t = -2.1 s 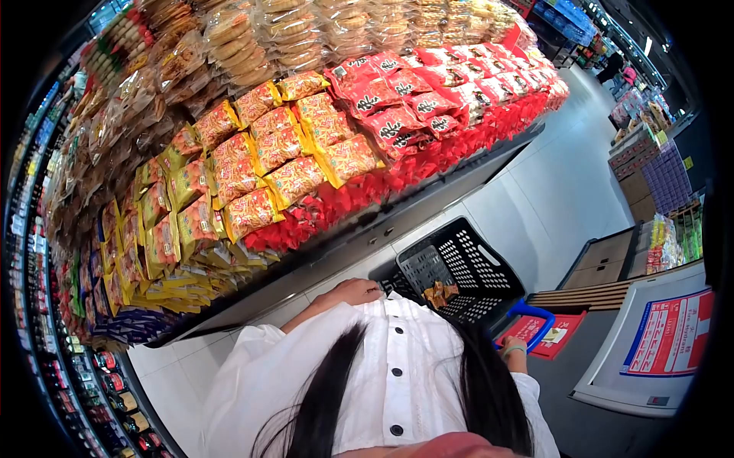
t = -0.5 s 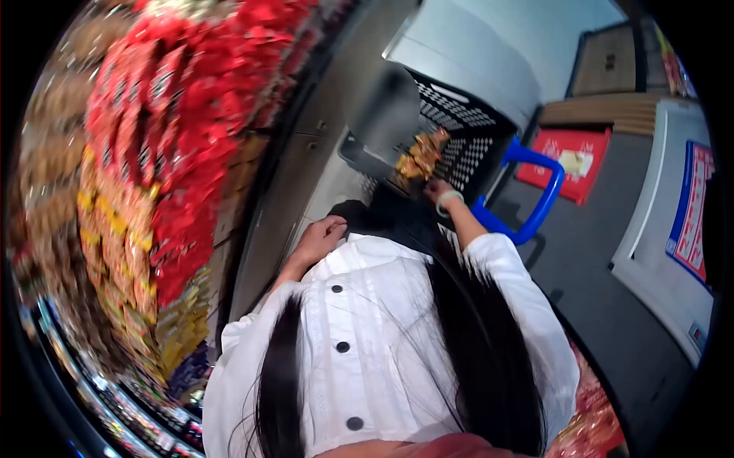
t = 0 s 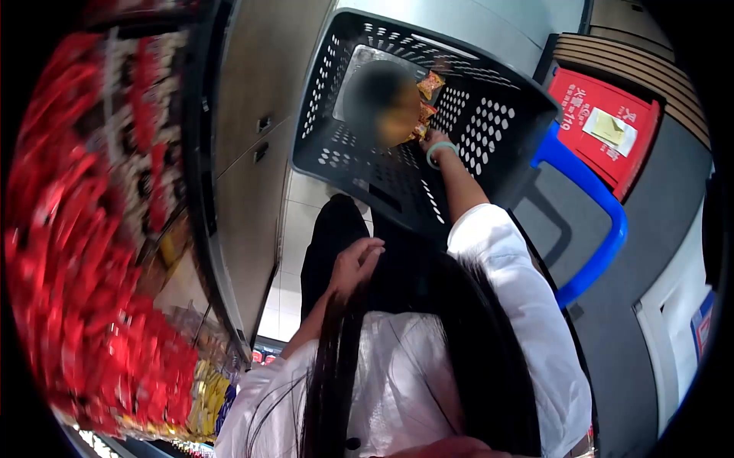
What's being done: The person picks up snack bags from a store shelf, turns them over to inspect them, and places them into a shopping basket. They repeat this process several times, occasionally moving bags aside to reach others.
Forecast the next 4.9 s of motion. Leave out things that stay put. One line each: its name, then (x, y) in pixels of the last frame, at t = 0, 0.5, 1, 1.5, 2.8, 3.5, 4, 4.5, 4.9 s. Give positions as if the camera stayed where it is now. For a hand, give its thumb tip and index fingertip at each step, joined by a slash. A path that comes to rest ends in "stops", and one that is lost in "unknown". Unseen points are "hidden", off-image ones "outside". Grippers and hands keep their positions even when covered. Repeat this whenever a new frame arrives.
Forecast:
yellow-orange snack bag: hidden (410, 134) (406, 127) (367, 161) (222, 403) (212, 440) (191, 443) (118, 413) (116, 394)
left hand: (379, 252)/(381, 244) (372, 238)/(375, 236) (368, 242)/(372, 237) (324, 280)/(328, 266) (219, 435)/(215, 417) outside/(202, 447) outside/(197, 449) outside/(213, 454) outside
right hand: (419, 142)/(426, 135) (411, 133)/(418, 120) (405, 130)/(413, 125) (376, 174)/(354, 154) (224, 435)/(195, 415) outside outside (145, 440)/(119, 430) (134, 418)/(113, 412)

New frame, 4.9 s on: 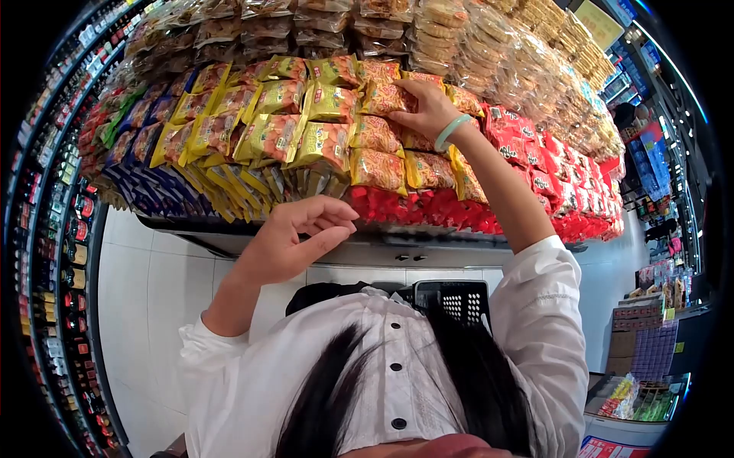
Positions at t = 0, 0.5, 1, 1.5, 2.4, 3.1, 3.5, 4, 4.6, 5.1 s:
yellow-orange snack bag: (388, 98) (387, 100) (403, 101) (381, 159) (379, 163) (387, 163) stops
left hand: (340, 235)/(351, 219) (339, 186)/(344, 168) (333, 179)/(341, 156) (350, 190)/(369, 151) (359, 181)/(375, 158) (363, 182)/(382, 162) (369, 181)/(384, 163) (429, 308)/(436, 306) (418, 340)/(419, 341) (398, 335)/(397, 336)
right hand: (392, 115)/(398, 81) (395, 113)/(393, 82) (409, 117)/(411, 83) (397, 175)/(391, 136) (395, 203)/(392, 151) (416, 206)/(413, 164) (444, 211)/(451, 175) (528, 318)/(527, 315) (425, 339)/(425, 343) (418, 329)/(426, 332)

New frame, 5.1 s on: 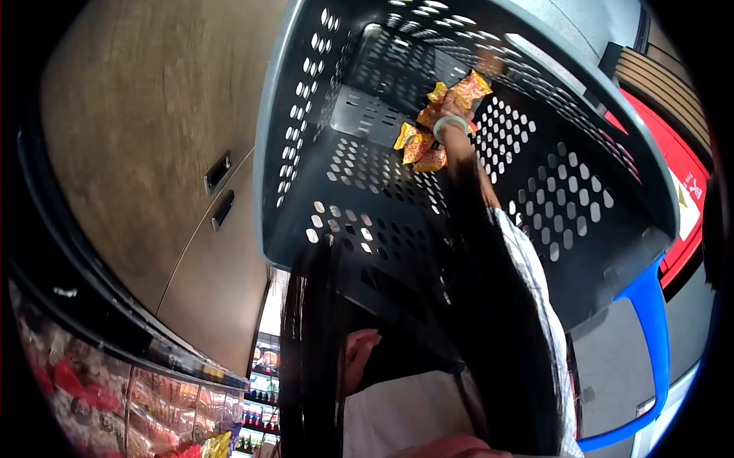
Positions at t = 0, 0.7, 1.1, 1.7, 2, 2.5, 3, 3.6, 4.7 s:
yellow-orange snack bag: (455, 117) (432, 234) outside outside outside outside outside outside outside
left hand: (368, 343)/(375, 333) (358, 422)/(365, 408) outside outside outside outside outside outside outside
right hand: (433, 109)/(451, 91) (446, 234)/(404, 211) outside outside outside outside outside unknown

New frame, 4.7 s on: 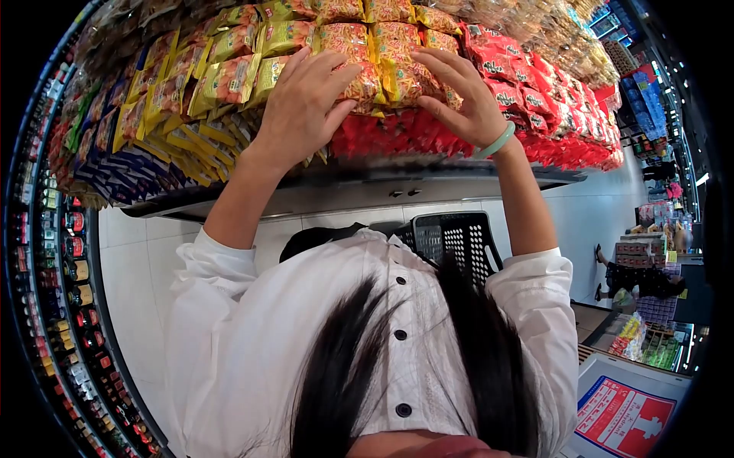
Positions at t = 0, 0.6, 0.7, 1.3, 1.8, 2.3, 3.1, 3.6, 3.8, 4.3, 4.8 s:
yellow-orange snack bag with red edge: hidden hidden hidden hidden hidden hidden (416, 274) (427, 270) (440, 263) (471, 235) (455, 217)
left hand: (347, 101)/(360, 65) (379, 106)/(406, 67) (385, 107)/(416, 70) (384, 105)/(410, 75) (432, 164)/(453, 152) (431, 250)/(436, 248) (396, 274)/(395, 276) (406, 273)/(406, 275) (432, 267)/(433, 266) (464, 224)/(462, 229) (454, 213)/(462, 204)
right hand: (425, 95)/(417, 55) (424, 98)/(416, 61) (429, 105)/(427, 59) (425, 117)/(421, 72) (533, 157)/(549, 141) (495, 273)/(492, 273) (418, 272)/(425, 275) (424, 269)/(425, 276) (436, 263)/(436, 267) (472, 247)/(485, 237) (465, 240)/(482, 223)

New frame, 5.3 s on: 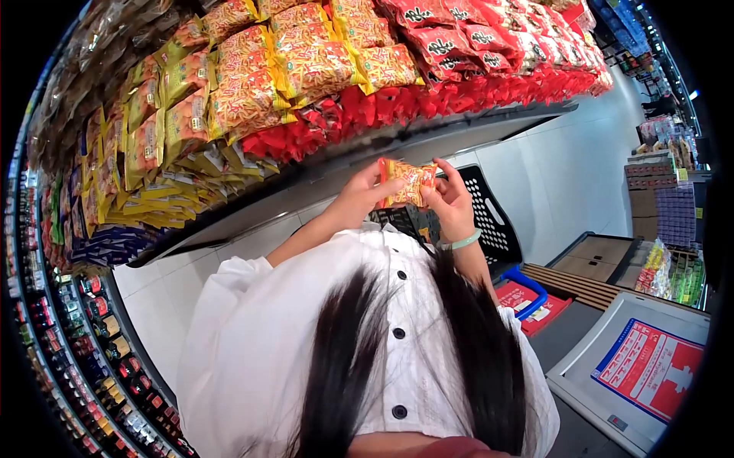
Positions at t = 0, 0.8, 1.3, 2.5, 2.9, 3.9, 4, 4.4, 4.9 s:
yellow-orange snack bag with red edge: (407, 184) (397, 149) (394, 53) (387, 53) (383, 58) (380, 63) (379, 62) (385, 57) (385, 57)
left hand: (400, 181)/(405, 169) (369, 178)/(370, 142) (313, 120)/(305, 79) (359, 86)/(359, 51) (358, 85)/(355, 60) (351, 88)/(340, 46) (352, 88)/(339, 45) (368, 85)/(367, 41) (366, 88)/(367, 46)
right hand: (424, 190)/(435, 159) (407, 181)/(386, 119) (400, 78)/(384, 25) (403, 73)/(384, 31) (391, 88)/(385, 32) (392, 95)/(369, 51) (392, 95)/(372, 48) (403, 81)/(399, 28) (402, 88)/(403, 29)

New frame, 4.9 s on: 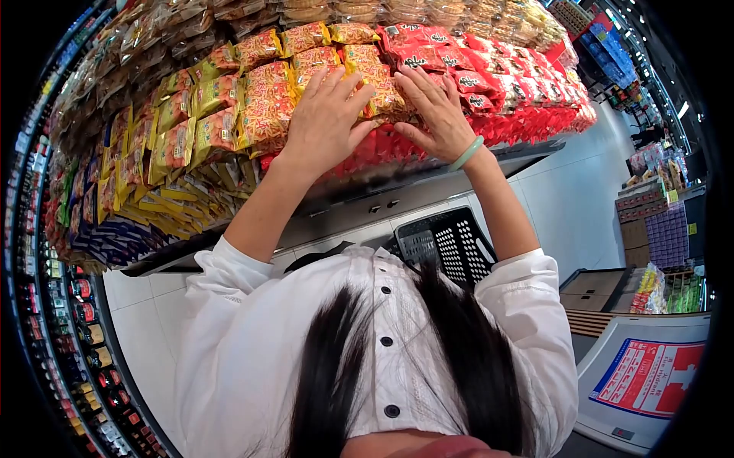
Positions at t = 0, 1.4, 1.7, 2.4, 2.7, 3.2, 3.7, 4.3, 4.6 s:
yellow-orange snack bag: hidden (450, 271) (446, 273) (434, 265) (445, 246) (423, 227) (396, 228) (371, 217) (366, 111)
left hand: (370, 122)/(373, 87) (381, 297)/(377, 299) (379, 300)/(376, 302) (412, 286)/(410, 286) (433, 271)/(432, 250) (430, 241)/(422, 215) (405, 225)/(402, 209) (360, 212)/(367, 189) (313, 209)/(328, 186)
right hand: (399, 123)/(402, 74) (437, 279)/(441, 287) (439, 274)/(441, 286) (432, 266)/(432, 272) (443, 245)/(442, 249) (424, 230)/(423, 229) (404, 245)/(401, 203) (381, 239)/(372, 193) (369, 145)/(362, 95)

